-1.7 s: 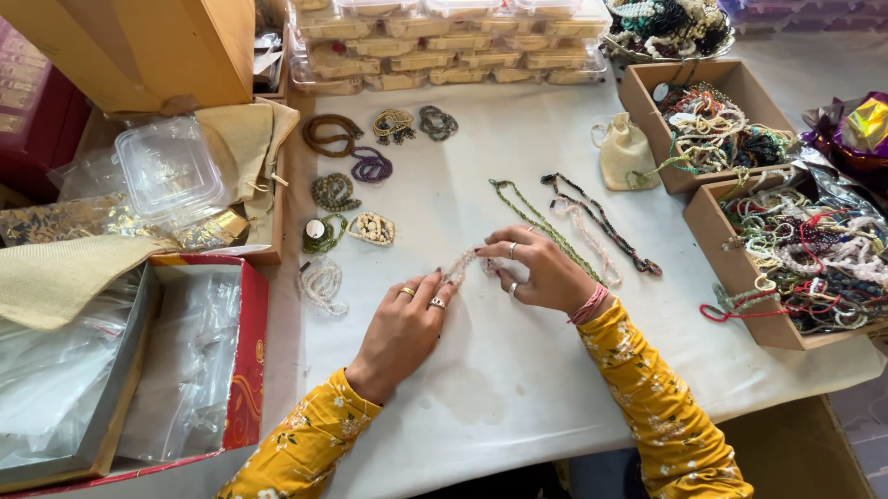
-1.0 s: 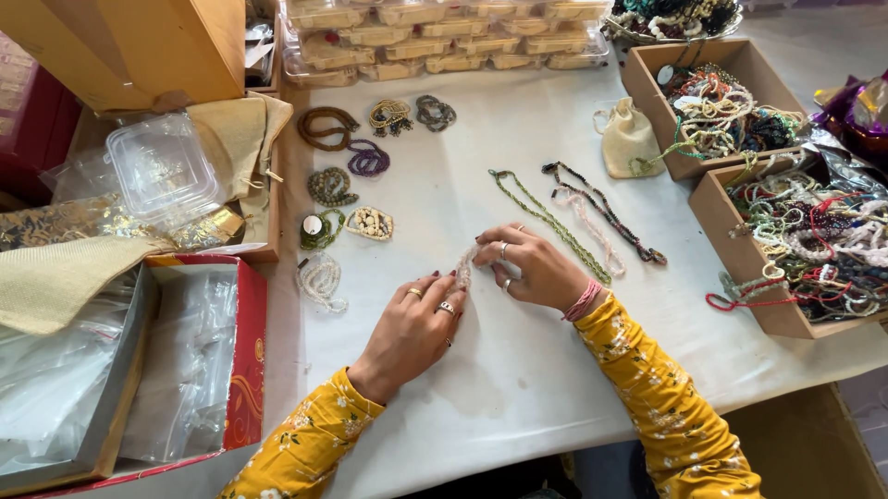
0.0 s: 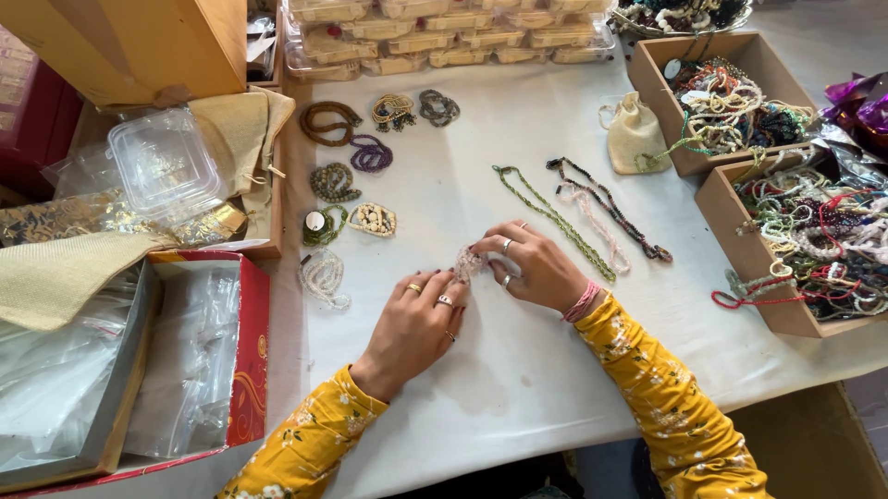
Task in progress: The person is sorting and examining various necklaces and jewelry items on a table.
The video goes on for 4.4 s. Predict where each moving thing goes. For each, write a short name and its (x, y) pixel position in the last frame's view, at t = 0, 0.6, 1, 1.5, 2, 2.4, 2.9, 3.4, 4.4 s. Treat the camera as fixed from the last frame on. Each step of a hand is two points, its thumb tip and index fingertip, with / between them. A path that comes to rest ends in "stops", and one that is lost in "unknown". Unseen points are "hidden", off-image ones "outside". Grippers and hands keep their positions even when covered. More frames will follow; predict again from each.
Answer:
peach-pink bead strand: (466, 265) (462, 262) (470, 267) (438, 234) (412, 206) (392, 186) stops
green bead strand: (554, 219) (554, 219) (554, 219) (554, 219) (554, 219) (554, 219) (554, 219) (554, 219) (510, 232)
left hand: (459, 311)/(460, 287) (460, 316)/(466, 282) (485, 332)/(472, 262) (495, 278)/(452, 209) (471, 225)/(392, 180) (464, 225)/(385, 176) (477, 243)/(386, 204) (473, 229)/(393, 181) unknown
right hand: (498, 266)/(476, 246) (484, 271)/(469, 254) (493, 253)/(483, 232) (497, 249)/(497, 210) (498, 247)/(501, 209) (502, 243)/(505, 205) (501, 244)/(505, 205) (501, 244)/(507, 206) (457, 315)/(445, 266)

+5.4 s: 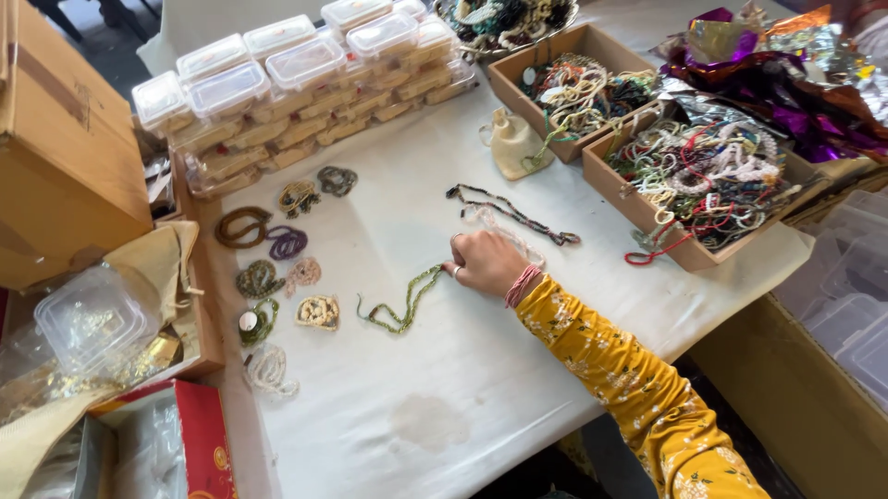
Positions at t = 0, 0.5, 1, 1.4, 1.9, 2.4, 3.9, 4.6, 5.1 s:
green bead strand: (407, 302) (418, 287) (409, 315) (415, 309) (408, 302) (405, 287) (400, 295) (408, 294) hidden
right hand: (445, 268)/(462, 263) (461, 270)/(455, 260) (438, 299)/(446, 288) (448, 290)/(436, 285) (440, 292)/(424, 285) (446, 291)/(425, 283) (430, 292)/(410, 283) (437, 273)/(421, 261) (443, 255)/(433, 226)

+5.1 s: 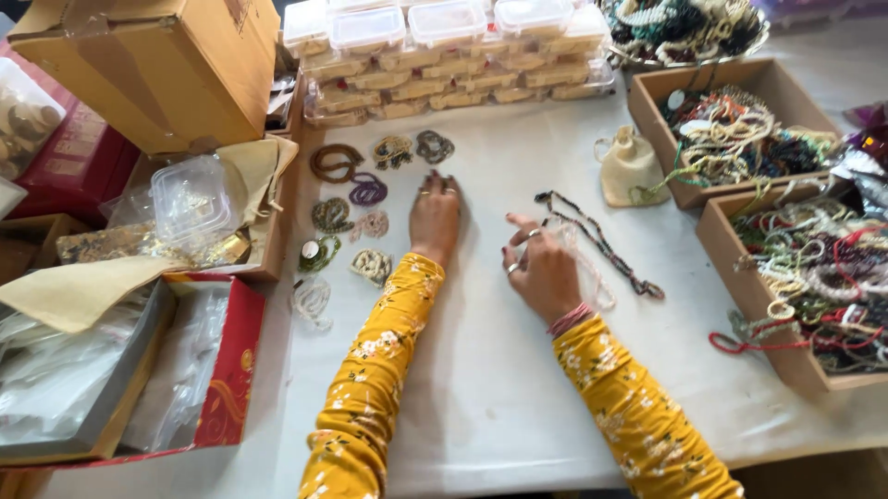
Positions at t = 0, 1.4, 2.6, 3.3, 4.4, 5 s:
pale pink bead strand: (587, 265) hidden (482, 261) (482, 261) (482, 273) (475, 278)
left hand: (448, 201)/(456, 182) (491, 286)/(503, 232) (445, 317)/(443, 280) (446, 317)/(453, 289) (447, 323)/(459, 301) (443, 332)/(460, 307)
right hand: (509, 251)/(511, 219) (506, 278)/(499, 268) (518, 276)/(503, 264) (500, 274)/(512, 266) (489, 283)/(483, 263) (491, 288)/(475, 265)

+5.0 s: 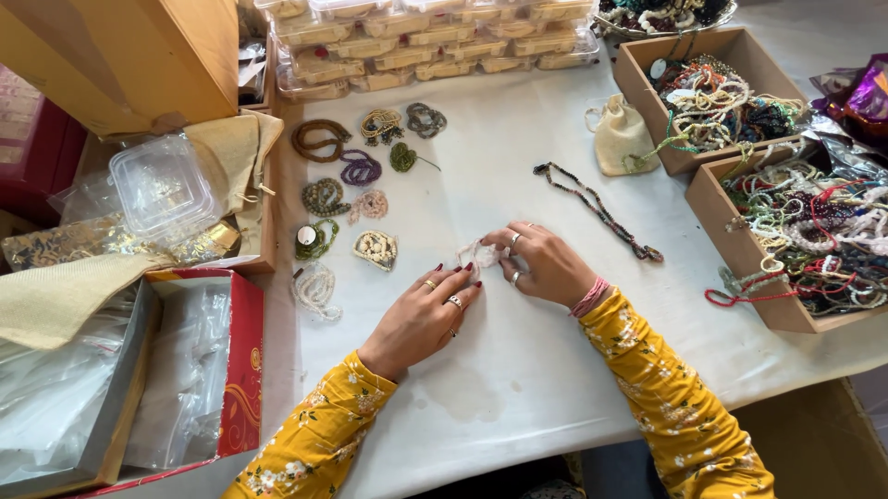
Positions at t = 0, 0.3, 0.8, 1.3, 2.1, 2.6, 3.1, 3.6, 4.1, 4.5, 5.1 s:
pale pink bead strand: (480, 255) (478, 259) (481, 261) (477, 259) (476, 257) (468, 261) (462, 252) (406, 201) (401, 187) (410, 190) (410, 190)
dark multicolored bead strand: (597, 208) (597, 208) (597, 208) (597, 208) (597, 208) (597, 208) (597, 208) (597, 208) (597, 208) (612, 220) (504, 224)
left hand: (459, 312)/(476, 285) (459, 315)/(478, 291) (458, 323)/(483, 297) (459, 323)/(483, 299) (460, 322)/(484, 298) (462, 323)/(484, 301) (473, 329)/(488, 313) (473, 338)/(482, 328) (474, 340)/(480, 332) (473, 338)/(486, 324) (456, 306)/(452, 257)
right hand: (502, 263)/(486, 241) (489, 260)/(487, 248) (505, 262)/(479, 247) (492, 269)/(476, 249) (497, 271)/(479, 258) (485, 270)/(470, 256) (485, 272)/(460, 253) (444, 236)/(407, 202) (417, 220)/(400, 188) (503, 205)/(517, 164) (478, 276)/(465, 253)

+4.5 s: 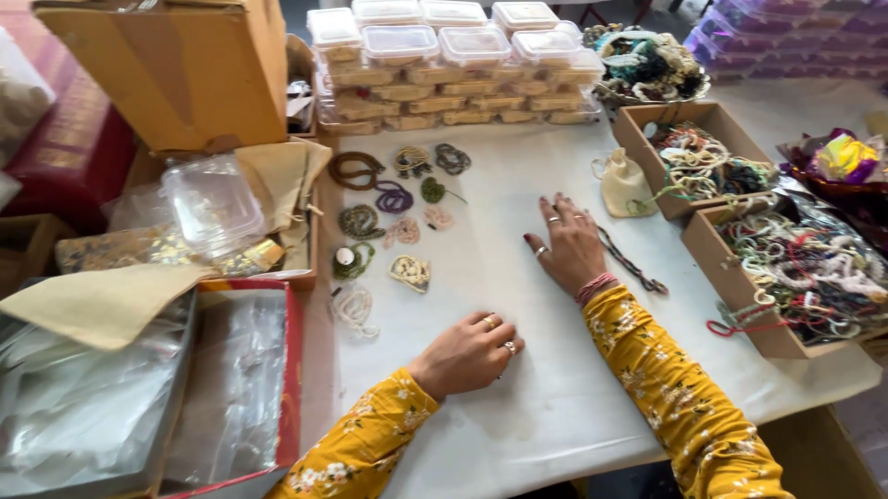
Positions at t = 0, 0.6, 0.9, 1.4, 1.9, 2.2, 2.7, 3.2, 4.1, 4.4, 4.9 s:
dark multicolored bead strand: (620, 256) (530, 254) (515, 271) (517, 280) (518, 279) (517, 278) (520, 275) (518, 276) (520, 280) (518, 283) (512, 288)
left hand: (505, 358)/(517, 346) (489, 327)/(487, 281) (488, 324)/(486, 300) (487, 316)/(477, 305) (486, 316)/(477, 304) (486, 316)/(479, 301) (486, 317)/(483, 295) (487, 318)/(486, 298) (487, 320)/(489, 299) (487, 322)/(490, 302) (491, 326)/(499, 306)
right hand: (524, 238)/(538, 202) (506, 301)/(496, 279) (543, 259)/(538, 233) (562, 253)/(568, 251) (572, 270)/(557, 259) (559, 267)/(563, 255) (551, 265)/(552, 255) (551, 281)/(546, 267) (555, 274)/(542, 262) (546, 292)/(532, 276) (542, 294)/(518, 282)

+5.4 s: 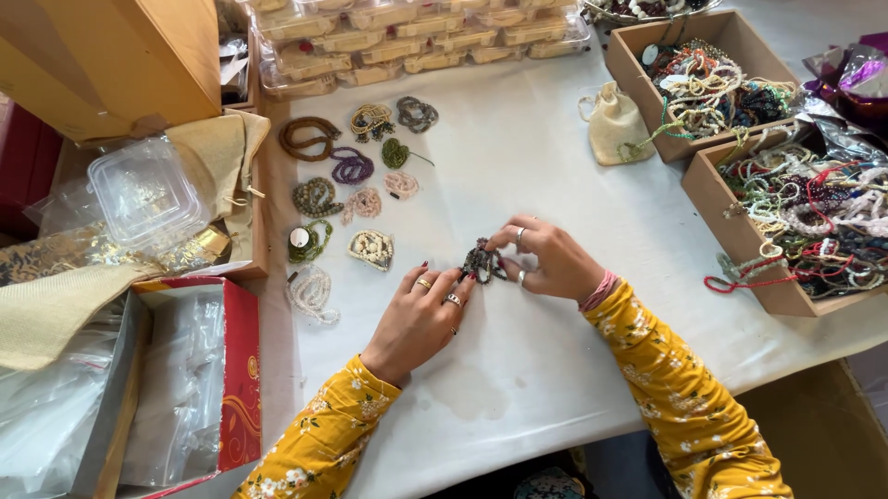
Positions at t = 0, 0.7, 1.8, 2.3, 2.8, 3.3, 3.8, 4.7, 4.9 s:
dark multicolored bead strand: (483, 261) (476, 266) (475, 260) (470, 262) (454, 259) (439, 248) (425, 237) (409, 229) (419, 228)
left hand: (459, 304)/(469, 277) (464, 311)/(479, 286) (466, 311)/(472, 279) (465, 310)/(466, 277) (461, 301)/(459, 285) (472, 321)/(481, 301) (478, 326)/(485, 312) stops
right hand: (503, 261)/(489, 243) (490, 262)/(490, 248) (505, 264)/(488, 245) (492, 277)/(469, 252) (473, 296)/(442, 266) (453, 254)/(441, 205) (460, 245)/(424, 207) (451, 261)/(400, 242) (461, 248)/(411, 230)

